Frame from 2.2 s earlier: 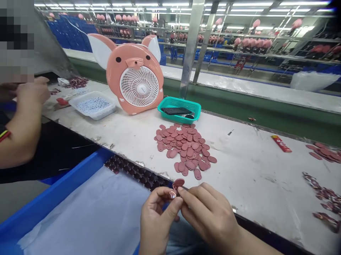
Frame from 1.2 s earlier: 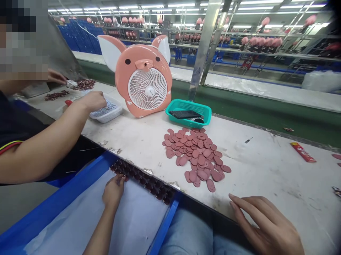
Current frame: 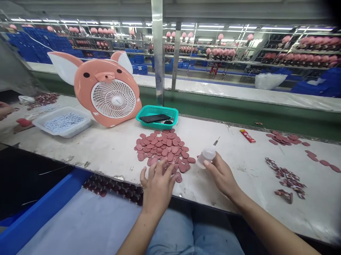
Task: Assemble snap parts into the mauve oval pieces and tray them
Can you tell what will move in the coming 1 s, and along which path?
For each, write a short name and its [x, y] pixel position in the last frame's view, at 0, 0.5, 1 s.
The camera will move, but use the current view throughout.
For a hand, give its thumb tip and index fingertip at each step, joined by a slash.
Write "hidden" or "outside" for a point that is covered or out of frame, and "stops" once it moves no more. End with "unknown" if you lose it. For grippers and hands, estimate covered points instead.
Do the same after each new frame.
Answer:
translucent glue bottle with needle tip: [207, 157] [208, 171] [188, 183]
mauve oval piece: hidden [178, 179] [175, 206]
left hand: [174, 175]/[176, 166] [175, 178]/[180, 180] [183, 212]/[174, 200]
right hand: [204, 160]/[201, 156] [201, 177]/[198, 173] [175, 190]/[176, 189]

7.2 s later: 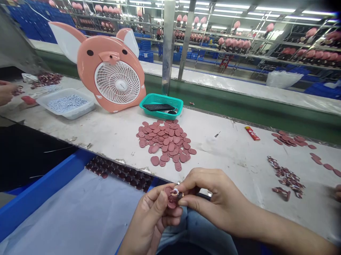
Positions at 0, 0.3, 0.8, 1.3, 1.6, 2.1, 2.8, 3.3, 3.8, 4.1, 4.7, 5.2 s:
mauve oval piece: [171, 198] [171, 196] [170, 201] [167, 201] [163, 201] [162, 198] [158, 195] [148, 177] [111, 178] [105, 179] [107, 178] [109, 178]
small dark red and white figure part: [177, 194] [178, 194] [177, 206] [174, 205] [170, 203] [167, 202] [163, 197] [144, 187] [105, 179] [101, 181] [103, 176] [109, 175]
left hand: [168, 188]/[175, 190] [168, 187]/[175, 189] [170, 197]/[174, 191] [165, 197]/[172, 192] [158, 194]/[169, 193] [157, 192]/[165, 190] [153, 189]/[163, 183] [146, 189]/[142, 190] [107, 179]/[107, 180] [106, 178]/[104, 178] [105, 175]/[103, 175] [152, 176]/[157, 168]
right hand: [180, 199]/[177, 200] [180, 197]/[176, 198] [180, 207]/[175, 207] [175, 207]/[169, 206] [174, 211]/[163, 193] [167, 202]/[162, 201] [163, 197]/[159, 199] [152, 189]/[145, 183] [160, 197]/[154, 195] [180, 188]/[170, 184] [196, 171]/[193, 164] [202, 144]/[207, 140]

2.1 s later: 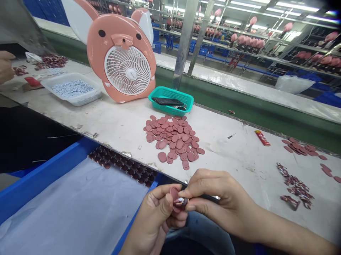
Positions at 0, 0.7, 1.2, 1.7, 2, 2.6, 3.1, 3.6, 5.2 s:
translucent glue bottle with needle tip: [223, 142] [223, 142] [223, 142] [223, 142] [223, 142] [223, 142] [220, 144] [196, 173] [231, 217]
mauve oval piece: [175, 198] [170, 194] [158, 174] [115, 170] [107, 170] [110, 169] stops
small dark red and white figure part: [181, 203] [175, 197] [154, 183] [109, 170] [103, 171] [106, 167] [112, 166] stops
mauve oval piece: hidden hidden hidden hidden hidden hidden hidden [164, 178] [169, 198]
left hand: [174, 192]/[178, 189] [167, 188]/[175, 182] [158, 187]/[152, 186] [111, 171]/[110, 171] [109, 169]/[107, 168] [108, 166]/[106, 165] [158, 172]/[165, 165] [161, 174]/[164, 176] [168, 205]/[169, 188]
right hand: [184, 204]/[178, 202] [178, 197]/[173, 199] [163, 187]/[157, 180] [171, 195]/[166, 193] [189, 187]/[180, 183] [206, 172]/[204, 164] [212, 143]/[216, 140] [181, 179]/[184, 172] [236, 228]/[220, 196]

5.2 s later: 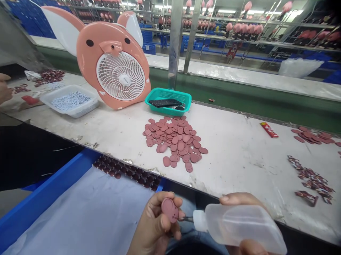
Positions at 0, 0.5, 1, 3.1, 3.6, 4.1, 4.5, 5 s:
translucent glue bottle with needle tip: [240, 225] [241, 225] [242, 225] [228, 145] stops
mauve oval piece: [170, 210] [170, 209] [170, 210] hidden hidden hidden [188, 215] [188, 212]
small dark red and white figure part: hidden hidden hidden hidden [279, 101] [215, 184] [196, 209] [197, 210]

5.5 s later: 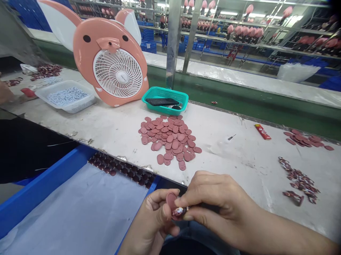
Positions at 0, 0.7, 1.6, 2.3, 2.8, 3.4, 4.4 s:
mauve oval piece: [173, 203] [154, 209] [157, 205] [150, 179] [122, 181] [116, 177] [111, 177]
small dark red and white figure part: [180, 211] [160, 217] [156, 209] [138, 190] [111, 185] [110, 178] [111, 174]
left hand: [171, 203]/[176, 194] [166, 212]/[172, 199] [160, 203]/[168, 196] [151, 195]/[147, 189] [119, 182]/[122, 182] [117, 176]/[115, 175] [161, 178]/[163, 167]
right hand: [184, 213]/[172, 213] [179, 219]/[160, 216] [171, 209]/[161, 209] [162, 189]/[155, 183] [155, 206]/[152, 202] [190, 188]/[182, 186] [213, 150]/[218, 149]

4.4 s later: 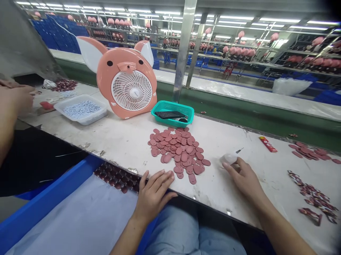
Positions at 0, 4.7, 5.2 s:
translucent glue bottle with needle tip: [229, 160] [217, 149] [217, 149]
right hand: [224, 163]/[227, 161] [273, 119]/[272, 117] [296, 112]/[291, 113]

